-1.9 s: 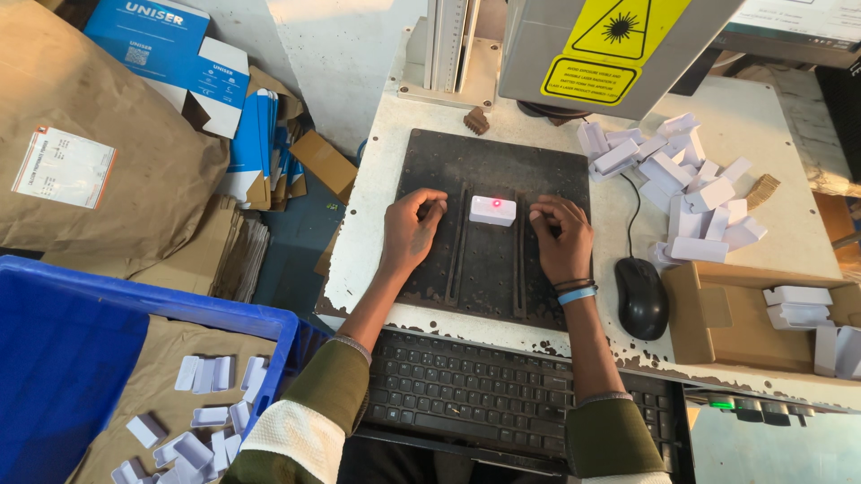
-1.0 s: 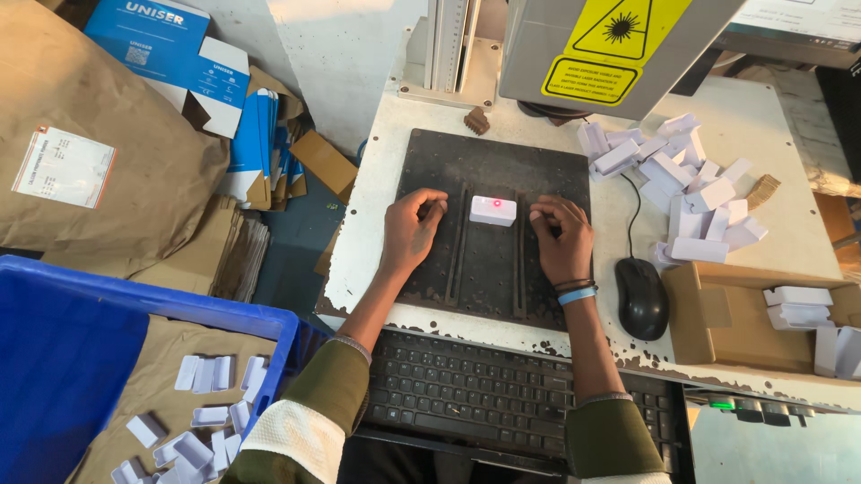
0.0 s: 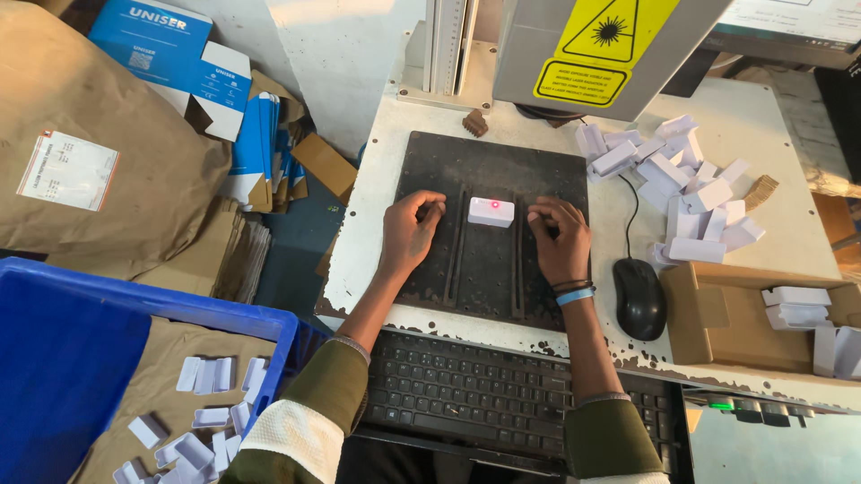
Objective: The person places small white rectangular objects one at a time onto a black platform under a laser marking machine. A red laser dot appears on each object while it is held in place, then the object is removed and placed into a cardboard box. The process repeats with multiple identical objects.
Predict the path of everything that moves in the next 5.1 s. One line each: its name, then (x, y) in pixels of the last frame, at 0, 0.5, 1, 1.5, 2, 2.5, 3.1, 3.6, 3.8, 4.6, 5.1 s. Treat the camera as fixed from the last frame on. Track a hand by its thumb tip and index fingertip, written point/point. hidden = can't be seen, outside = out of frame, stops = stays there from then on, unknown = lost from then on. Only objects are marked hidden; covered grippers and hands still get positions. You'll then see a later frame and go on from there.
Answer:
small white rectangular plastic casing: (491, 212) (491, 212) (488, 197) (137, 341) (206, 397) stops
small white rectangular plastic casing: hidden hidden hidden (787, 292) (779, 274) (757, 244) (518, 208) (496, 212) stops
left hand: (443, 204)/(444, 199) (447, 204)/(446, 193) (483, 214)/(474, 181) (138, 333)/(125, 342) (175, 324)/(146, 321) (395, 210)/(394, 200) (477, 234)/(471, 191) (472, 230)/(475, 196) (470, 226)/(474, 193) (463, 223)/(464, 215) (463, 226)/(466, 217)
right hand: (532, 215)/(533, 209) (531, 213)/(531, 206) (757, 275)/(783, 275) (756, 305)/(803, 285) (722, 294)/(733, 287) (723, 268)/(753, 240) (518, 217)/(532, 190) (501, 223)/(514, 201) (499, 226)/(518, 209) (505, 236)/(524, 208) (505, 234)/(523, 209)

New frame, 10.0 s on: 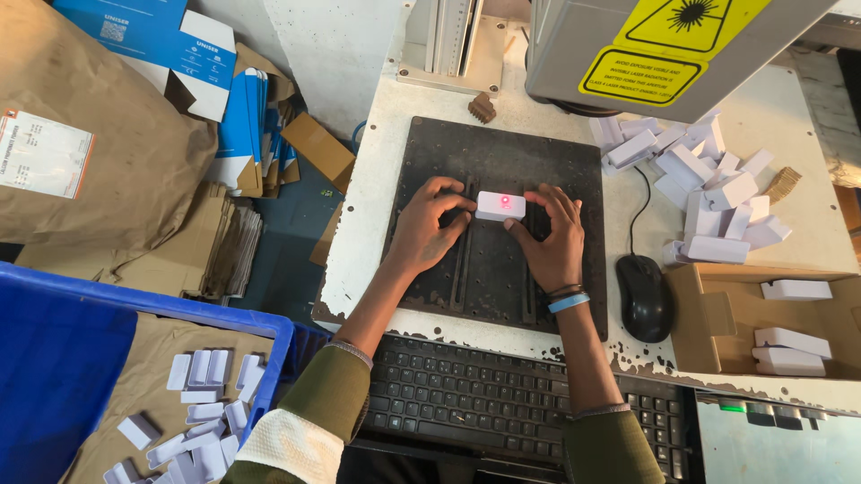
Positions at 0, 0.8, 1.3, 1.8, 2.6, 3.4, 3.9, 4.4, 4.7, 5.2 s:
left hand: (468, 218)/(471, 207) (449, 196)/(456, 185) (427, 185)/(434, 176) (431, 179)/(435, 173) (428, 196)/(444, 193) (432, 198)/(444, 196) (436, 197)/(444, 194) (436, 195)/(444, 190) (436, 191)/(439, 190) (436, 190)/(437, 192)
right hand: (508, 224)/(528, 197) (581, 379)/(589, 373) (550, 424)/(564, 410) (575, 315)/(575, 303) (559, 199)/(560, 189) (552, 199)/(555, 192) stops

